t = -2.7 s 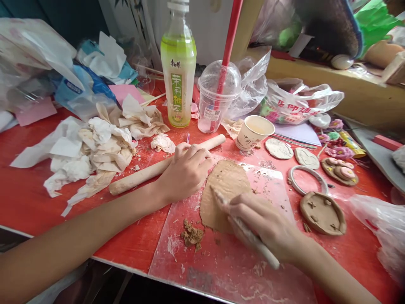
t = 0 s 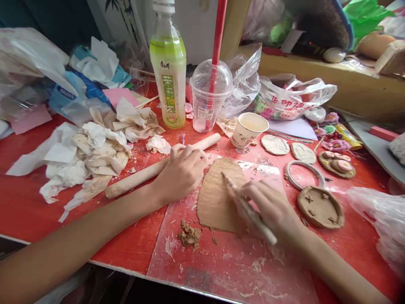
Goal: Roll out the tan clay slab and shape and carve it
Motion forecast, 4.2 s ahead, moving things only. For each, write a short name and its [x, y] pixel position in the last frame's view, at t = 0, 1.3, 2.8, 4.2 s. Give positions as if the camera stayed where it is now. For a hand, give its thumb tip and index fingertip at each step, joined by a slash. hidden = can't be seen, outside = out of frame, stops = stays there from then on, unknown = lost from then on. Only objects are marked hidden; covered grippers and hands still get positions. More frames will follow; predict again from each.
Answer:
gray clay carving knife: [249, 209] [273, 188] [291, 180] [294, 182]
left hand: [200, 169]/[204, 166] [221, 179]/[216, 181] [210, 187]/[213, 192] [206, 180]/[219, 184]
right hand: [241, 208]/[235, 207] [260, 187]/[260, 189] [271, 173]/[269, 179] [272, 173]/[268, 179]

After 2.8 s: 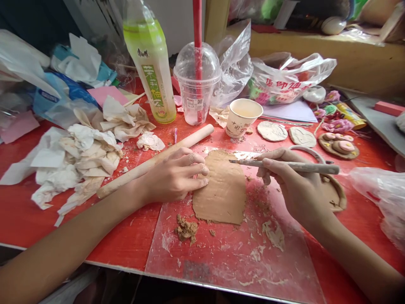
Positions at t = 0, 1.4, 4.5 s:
gray clay carving knife: [285, 166] [288, 167] [255, 166]
left hand: [203, 181]/[207, 185] [199, 173]/[213, 177] unknown
right hand: [265, 160]/[262, 167] [265, 161]/[261, 167] [268, 161]/[255, 153]

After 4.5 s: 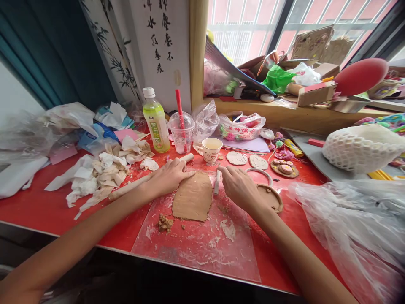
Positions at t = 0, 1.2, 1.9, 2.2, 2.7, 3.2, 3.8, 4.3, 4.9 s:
right hand: [225, 177]/[219, 173] [227, 178]/[224, 179] stops

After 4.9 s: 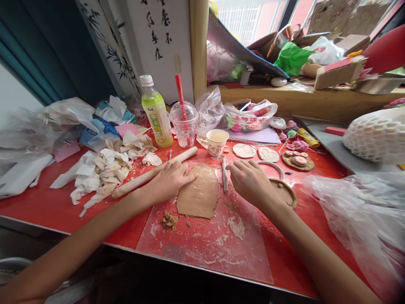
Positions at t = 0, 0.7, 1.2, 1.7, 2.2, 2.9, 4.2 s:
left hand: [190, 186]/[203, 185] [197, 196]/[210, 193] [207, 138]/[214, 143] [179, 177]/[195, 176] [182, 198]/[200, 196] [192, 185]/[209, 186] [169, 196]/[192, 194]

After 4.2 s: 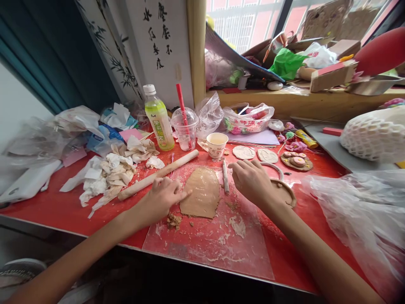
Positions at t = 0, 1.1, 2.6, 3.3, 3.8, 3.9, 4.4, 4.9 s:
left hand: [172, 198]/[194, 195] [184, 201]/[199, 198] [213, 140]/[218, 146] [170, 196]/[195, 199] [168, 197]/[190, 194] [171, 204]/[192, 206] [180, 195]/[198, 193] [189, 190]/[205, 188]

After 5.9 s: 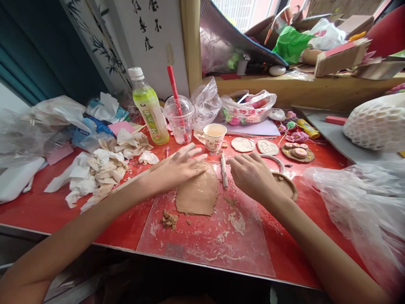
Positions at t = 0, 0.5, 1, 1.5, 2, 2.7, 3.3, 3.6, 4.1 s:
left hand: [195, 180]/[209, 176] [205, 128]/[214, 134] [200, 167]/[215, 164] [200, 190]/[217, 193] [196, 177]/[210, 174] [195, 190]/[211, 191] [190, 179]/[204, 175] [186, 178]/[200, 173] [186, 180]/[201, 178]

